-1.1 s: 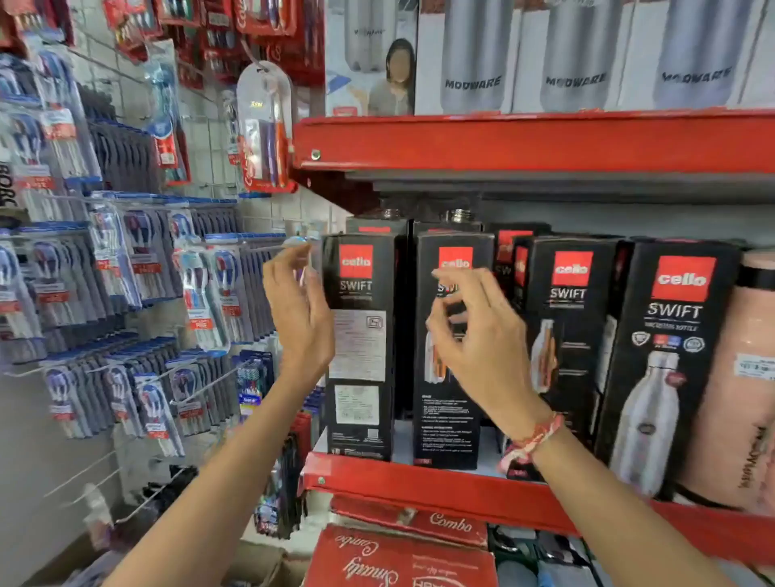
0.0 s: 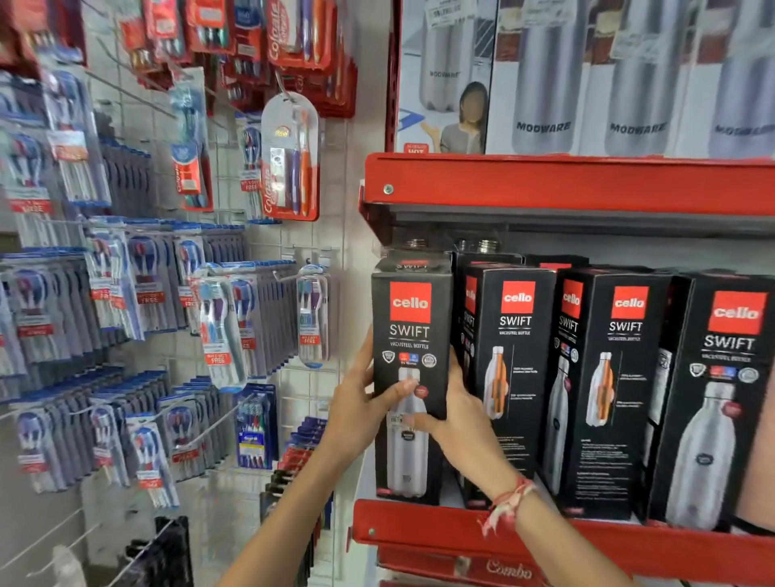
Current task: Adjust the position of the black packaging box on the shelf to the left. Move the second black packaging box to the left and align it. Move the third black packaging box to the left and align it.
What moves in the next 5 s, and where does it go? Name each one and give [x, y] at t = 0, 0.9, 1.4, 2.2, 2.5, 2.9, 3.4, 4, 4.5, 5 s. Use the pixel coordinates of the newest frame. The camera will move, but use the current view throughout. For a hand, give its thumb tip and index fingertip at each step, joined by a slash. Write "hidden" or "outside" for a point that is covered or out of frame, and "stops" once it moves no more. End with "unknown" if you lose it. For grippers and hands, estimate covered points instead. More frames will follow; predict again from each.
black Cello Swift bottle box: [506, 381] [508, 380] [533, 376] [493, 383] [504, 384] stops
black Cello Swift bottle box: [605, 393] [605, 393] [605, 393] [605, 393] [608, 388] [637, 366] [614, 381] [592, 388] stops
left hand: [413, 383]/[384, 326] [416, 368]/[398, 337] [536, 401]/[515, 342] [492, 395]/[458, 344] [504, 391]/[482, 339] [568, 391]/[551, 330] [625, 408]/[575, 313] [558, 403]/[544, 331] [438, 367]/[434, 340] [378, 422]/[378, 386]
right hand: [401, 414]/[445, 337] [475, 406]/[551, 332] [566, 418]/[600, 305] [567, 370]/[591, 317] [564, 407]/[633, 347] [615, 397]/[689, 306] [636, 374]/[666, 286] [616, 358]/[631, 305] [498, 369]/[493, 333] [452, 426]/[451, 386]

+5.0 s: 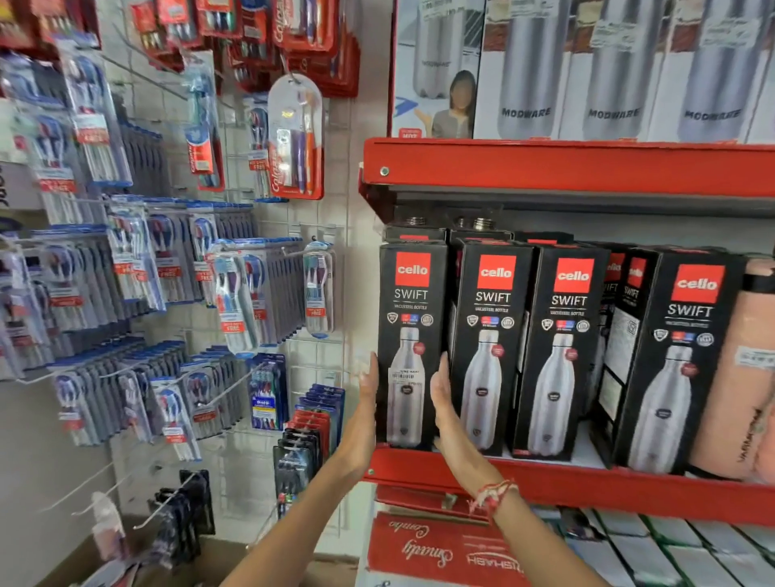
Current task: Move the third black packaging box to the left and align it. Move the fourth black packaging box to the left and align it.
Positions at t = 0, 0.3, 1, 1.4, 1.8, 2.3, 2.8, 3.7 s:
black Cello Swift bottle box: [559, 352] [559, 352] [559, 352] [559, 352] [559, 352] [565, 352] [569, 353] [583, 357]
left hand: [374, 373]/[377, 347] [369, 380]/[374, 355] [460, 392]/[447, 386] [455, 397]/[441, 397] [463, 402]/[466, 414] [545, 402]/[526, 397] [545, 414]/[515, 411] [665, 410]/[659, 439]
right hand: [435, 375]/[440, 348] [434, 382]/[444, 349] [521, 397]/[511, 388] [527, 408]/[506, 402] [535, 414]/[507, 401] [603, 402]/[583, 401] [607, 417]/[580, 408] [710, 426]/[681, 417]

